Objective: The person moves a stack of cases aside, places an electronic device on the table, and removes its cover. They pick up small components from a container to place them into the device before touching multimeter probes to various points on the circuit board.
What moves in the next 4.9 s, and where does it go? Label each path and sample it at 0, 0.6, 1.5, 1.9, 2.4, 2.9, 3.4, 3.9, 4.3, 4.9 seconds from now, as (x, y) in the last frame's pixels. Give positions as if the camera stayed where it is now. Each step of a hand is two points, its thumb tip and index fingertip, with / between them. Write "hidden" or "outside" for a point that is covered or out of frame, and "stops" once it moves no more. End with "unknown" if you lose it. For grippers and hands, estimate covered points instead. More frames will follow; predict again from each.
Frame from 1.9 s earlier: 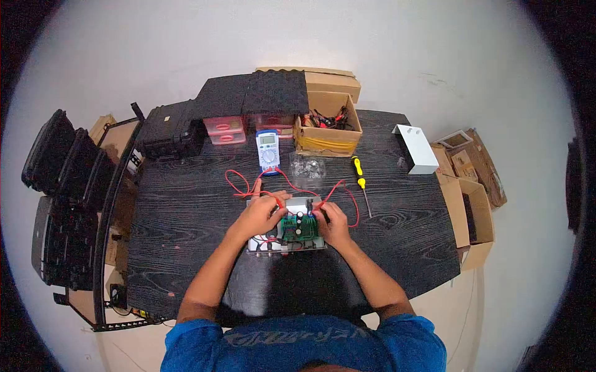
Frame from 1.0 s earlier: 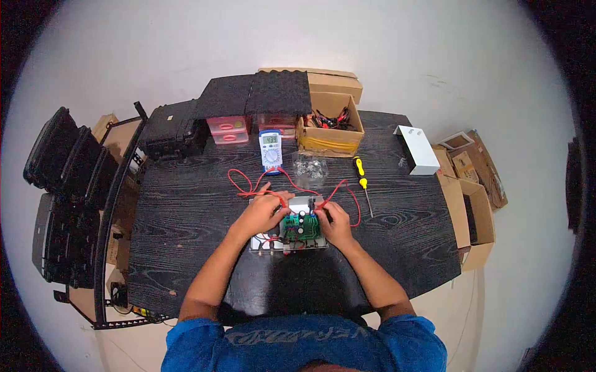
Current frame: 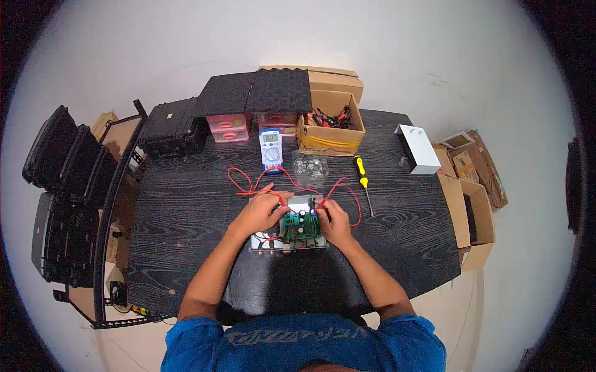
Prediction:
red multimeter probe: (279, 197) (279, 197) (278, 196) (262, 149) (267, 151) (265, 150) (255, 154) (265, 219) stops
red multimeter probe: (324, 202) (324, 200) (324, 201) (333, 201) (330, 200) (329, 202) (333, 203) (300, 198) (294, 200) (293, 201)
left hand: (287, 209)/(285, 207) (288, 210)/(285, 208) (286, 207)/(285, 205) (267, 150)/(265, 149) (271, 157)/(263, 147) (263, 157)/(262, 146) (263, 154)/(262, 151) (272, 222)/(269, 220) stops
right hand: (320, 210)/(317, 201) (319, 210)/(317, 202) (319, 211)/(318, 203) (323, 208)/(324, 201) (321, 210)/(322, 204) (321, 210)/(322, 203) (323, 209)/(325, 202) (298, 207)/(299, 203) (291, 212)/(291, 207) (291, 211)/(292, 208)

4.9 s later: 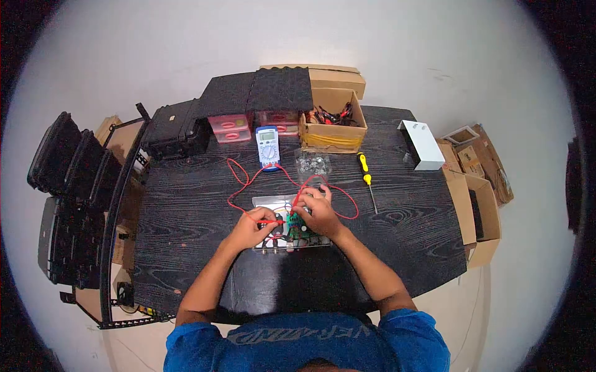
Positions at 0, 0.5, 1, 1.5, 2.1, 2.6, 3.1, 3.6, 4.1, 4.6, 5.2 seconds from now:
left hand: (275, 225)/(273, 220) (275, 225)/(273, 221) (278, 224)/(276, 221) (280, 226)/(280, 221) (280, 226)/(282, 220) (281, 224)/(281, 220) (285, 226)/(286, 220) (285, 226)/(287, 220) (282, 223)/(284, 219) (278, 227)/(278, 224) (280, 229)/(280, 227)

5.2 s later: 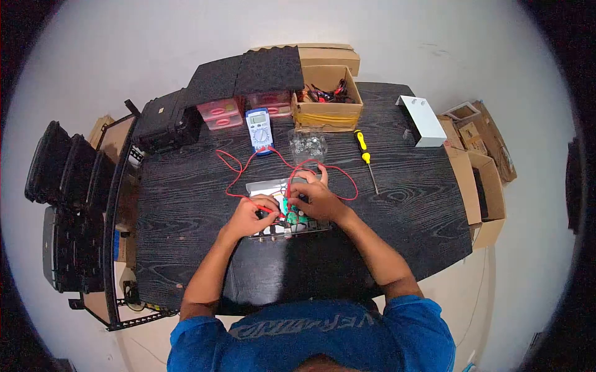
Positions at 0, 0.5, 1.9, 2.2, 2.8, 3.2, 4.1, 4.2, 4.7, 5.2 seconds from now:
red multimeter probe: (268, 210) (268, 210) (270, 209) (270, 209) (271, 209) (272, 207) (272, 207) (272, 207) (271, 207) (241, 177)
red multimeter probe: (288, 191) (289, 190) (290, 188) (290, 189) (289, 190) (289, 191) (287, 191) (288, 191) (287, 190) (334, 151)
left hand: (276, 215)/(276, 213) (276, 215)/(277, 212) (278, 215)/(279, 212) (279, 216)/(280, 212) (280, 214)/(281, 211) (280, 214)/(281, 209) (280, 214)/(279, 209) (280, 213)/(280, 209) (281, 213)/(281, 211) (247, 179)/(247, 163)
right hand: (291, 203)/(290, 196) (290, 204)/(289, 197) (293, 202)/(291, 195) (293, 202)/(292, 197) (293, 204)/(291, 197) (293, 205)/(292, 197) (292, 205)/(288, 196) (293, 205)/(288, 196) (292, 205)/(290, 197) (332, 154)/(330, 146)

